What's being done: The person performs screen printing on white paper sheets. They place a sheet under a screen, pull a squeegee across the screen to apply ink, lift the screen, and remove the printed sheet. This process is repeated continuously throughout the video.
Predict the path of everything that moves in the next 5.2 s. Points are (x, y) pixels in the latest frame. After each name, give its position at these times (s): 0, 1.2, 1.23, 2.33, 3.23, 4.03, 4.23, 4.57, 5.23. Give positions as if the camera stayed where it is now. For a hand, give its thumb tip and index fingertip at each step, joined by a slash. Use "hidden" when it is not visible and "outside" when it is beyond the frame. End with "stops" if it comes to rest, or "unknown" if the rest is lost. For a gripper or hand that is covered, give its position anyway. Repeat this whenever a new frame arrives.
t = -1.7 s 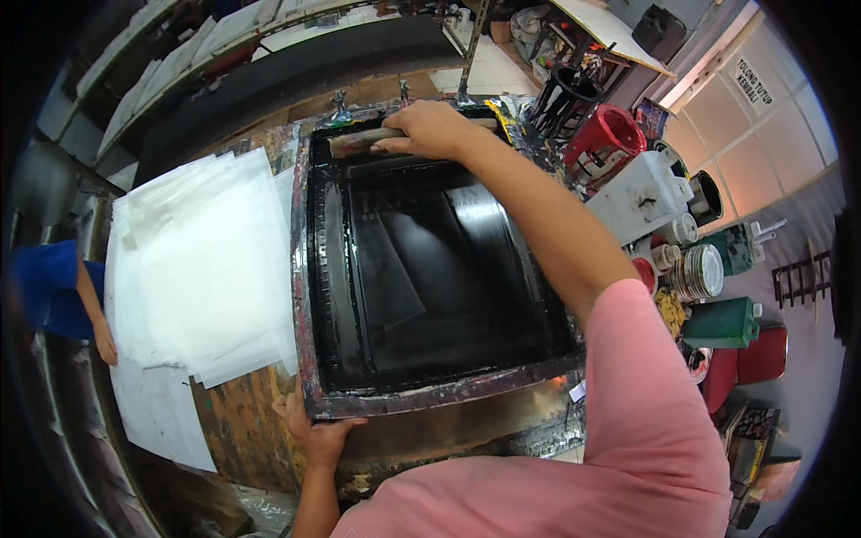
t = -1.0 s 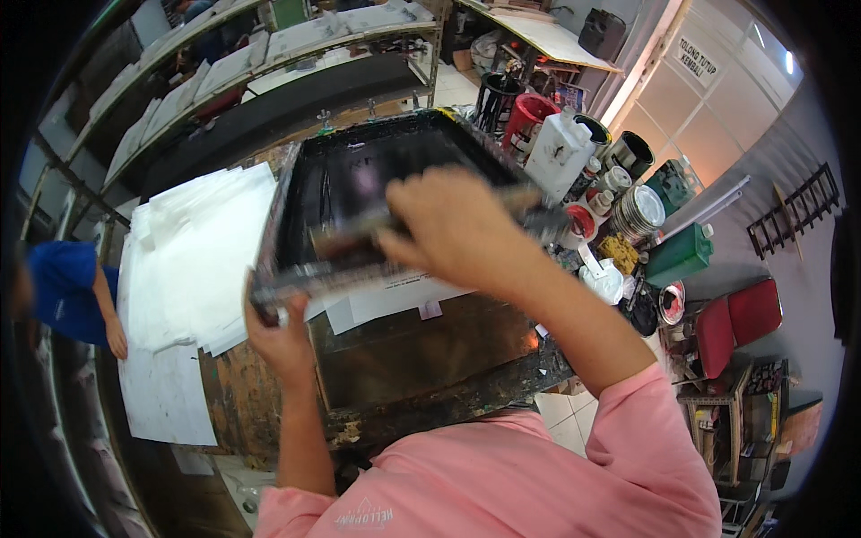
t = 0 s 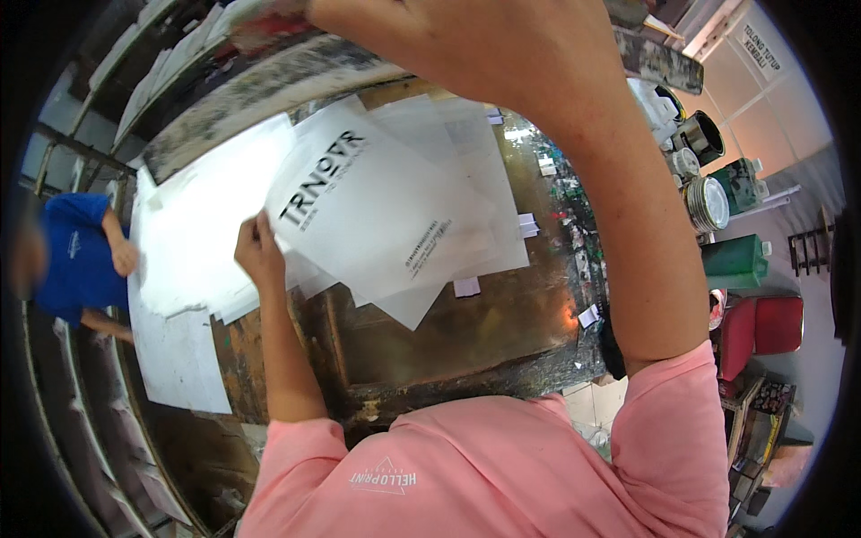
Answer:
wooden squeegee: (430, 16) outside outside (429, 119) (472, 137) outside outside (457, 31) (443, 6)
screen printing frame with black ink: (390, 54) (445, 45) (434, 48) (438, 194) (442, 152) (395, 14) (397, 19) (399, 98) (428, 64)
white paper sheet: (381, 215) (191, 296) (191, 296) hidden hidden hidden hidden hidden hidden
white paper sheet: hidden (448, 190) (447, 190) hidden (447, 275) (439, 191) (430, 178) (307, 262) (246, 316)
left hand: (261, 212)/(265, 219) (506, 322)/(497, 243) (507, 321)/(498, 241) (387, 342)/(325, 296) (279, 247)/(221, 220) (367, 122)/(364, 120) (341, 120)/(334, 126) (228, 281)/(233, 283) (493, 308)/(467, 234)
right hand: outside/(429, 13) outside/(424, 6) outside/(422, 9) (399, 136)/(414, 120) (393, 156)/(438, 114) outside outside (364, 39)/(422, 16) outside/(436, 14)

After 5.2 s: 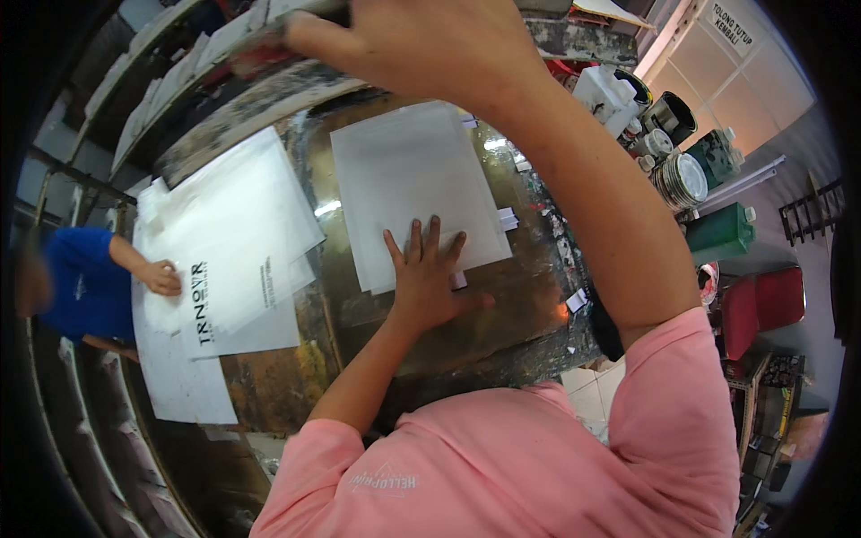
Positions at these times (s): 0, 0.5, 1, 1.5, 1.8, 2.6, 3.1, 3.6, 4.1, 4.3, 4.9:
wooden squeegee: (390, 27) (255, 30) (457, 246) (424, 185) (399, 103) (445, 213) outside (378, 19) (409, 64) (393, 28) (262, 21)
screen printing frame with black ink: (383, 74) (389, 52) (415, 180) (414, 192) (421, 194) (418, 161) (376, 49) (347, 75) (377, 123) (359, 86) (334, 63)
white paper sheet: (420, 195) (423, 194) hidden hidden hidden (408, 285) (408, 285) (366, 209) (191, 344) stops
white paper sheet: hidden hidden hidden hidden hidden hidden hidden hidden hidden (260, 229) (426, 183)
left hand: (482, 301)/(452, 234) (494, 309)/(471, 238) (365, 312)/(305, 271) (384, 345)/(325, 303) (382, 353)/(317, 307) (309, 277)/(266, 257) (336, 144)/(328, 137) (263, 210)/(266, 216) (258, 296)/(221, 284) (381, 273)/(336, 223) (520, 311)/(489, 239)
right hand: (290, 1)/(388, 33) outside/(373, 15) (421, 272)/(440, 250) (405, 208)/(401, 178) (370, 121)/(386, 108) (399, 235)/(418, 201) (304, 28)/(368, 16) (313, 26)/(366, 9) (349, 69)/(384, 34) (316, 50)/(360, 10) (276, 6)/(365, 14)

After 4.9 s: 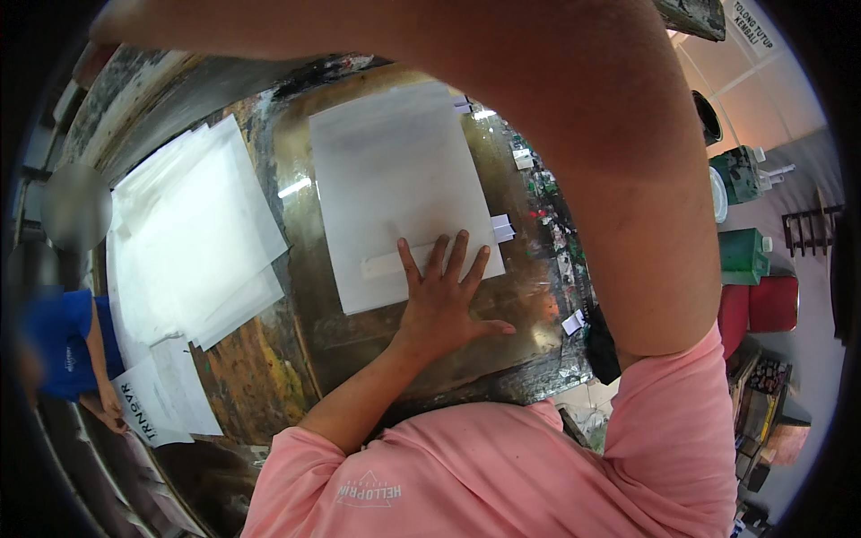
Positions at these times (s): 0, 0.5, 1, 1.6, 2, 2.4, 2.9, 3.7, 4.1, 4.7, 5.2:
wooden squeegee: (97, 56) (391, 127) (445, 293) (378, 85) (429, 238) (368, 93) outside (346, 45) (325, 19) (107, 68) (443, 278)
screen printing frame with black ink: (229, 74) (369, 152) (397, 182) (400, 186) (401, 179) (338, 138) (235, 10) (296, 142) (284, 130) (316, 40) (390, 194)
white paper sheet: (404, 195) (388, 290) (388, 290) (388, 290) (388, 290) (388, 290) (401, 198) (171, 364) (171, 364) (171, 364) hidden
white paper sheet: hidden hidden hidden hidden hidden hidden hidden hidden (307, 227) (402, 200) hidden
left hand: (510, 332)/(480, 248) (303, 287)/(238, 238) (360, 347)/(302, 304) (359, 364)/(288, 315) (350, 342)/(284, 304) (202, 282)/(157, 245) (314, 122)/(314, 117) (192, 354)/(168, 372) (411, 314)/(366, 238) (515, 335)/(487, 248) (338, 338)/(281, 292)
right hand: (125, 16)/outside (288, 179)/(314, 51) (425, 313)/(417, 283) (347, 110)/(365, 93) (395, 257)/(407, 232) (279, 162)/(333, 101) unknown

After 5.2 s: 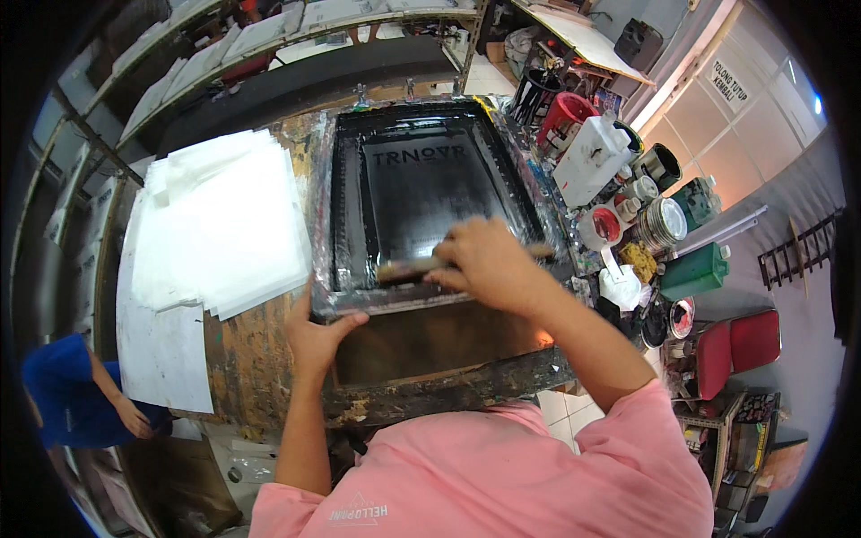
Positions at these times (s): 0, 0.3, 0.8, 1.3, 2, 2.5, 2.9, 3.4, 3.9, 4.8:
wooden squeegee: (464, 262) (451, 285) (423, 131) (458, 260) (455, 21) (457, 59) (467, 76) (466, 66) (354, 39) (450, 271)
screen printing frame with black ink: (430, 199) (429, 209) (429, 210) (436, 198) (426, 55) (413, 95) (418, 118) (441, 108) (418, 88) (428, 206)
white paper sheet: hidden hidden hidden hidden (430, 211) (360, 221) (211, 280) (211, 280) (211, 280) hidden
white paper sheet: hidden hidden hidden hidden hidden hidden hidden (409, 207) (444, 195) hidden
left hand: (365, 315)/(318, 273) (373, 340)/(327, 300) (372, 349)/(313, 299) (367, 325)/(312, 284) (360, 155)/(356, 142) (252, 237)/(257, 244) (172, 331)/(164, 342) (469, 324)/(441, 254) (504, 332)/(482, 260) (375, 344)/(325, 299)
right hand: (432, 280)/(446, 260) (431, 303)/(429, 270) (393, 144)/(410, 135) (425, 268)/(440, 247) (396, 19)/(442, 19) (410, 56)/(445, 45) (419, 77)/(448, 58) (398, 42)/(455, 76) (384, 19)/(454, 59) (428, 286)/(427, 258)

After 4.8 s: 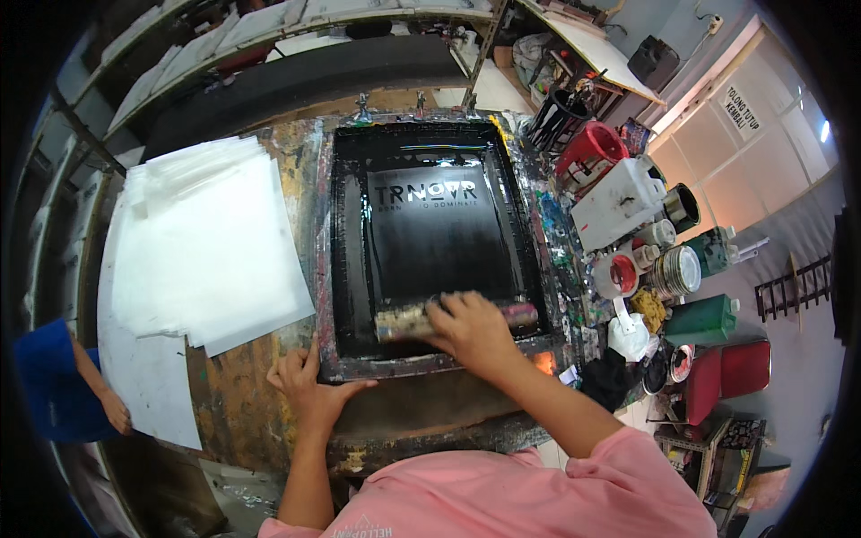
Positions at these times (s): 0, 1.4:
wooden squeegee: (456, 319) (516, 112)
screen printing frame with black ink: (433, 239) (475, 168)
left hand: (371, 388)/(317, 340) (305, 202)/(269, 173)
right hand: (430, 333)/(432, 304) (427, 101)/(480, 86)

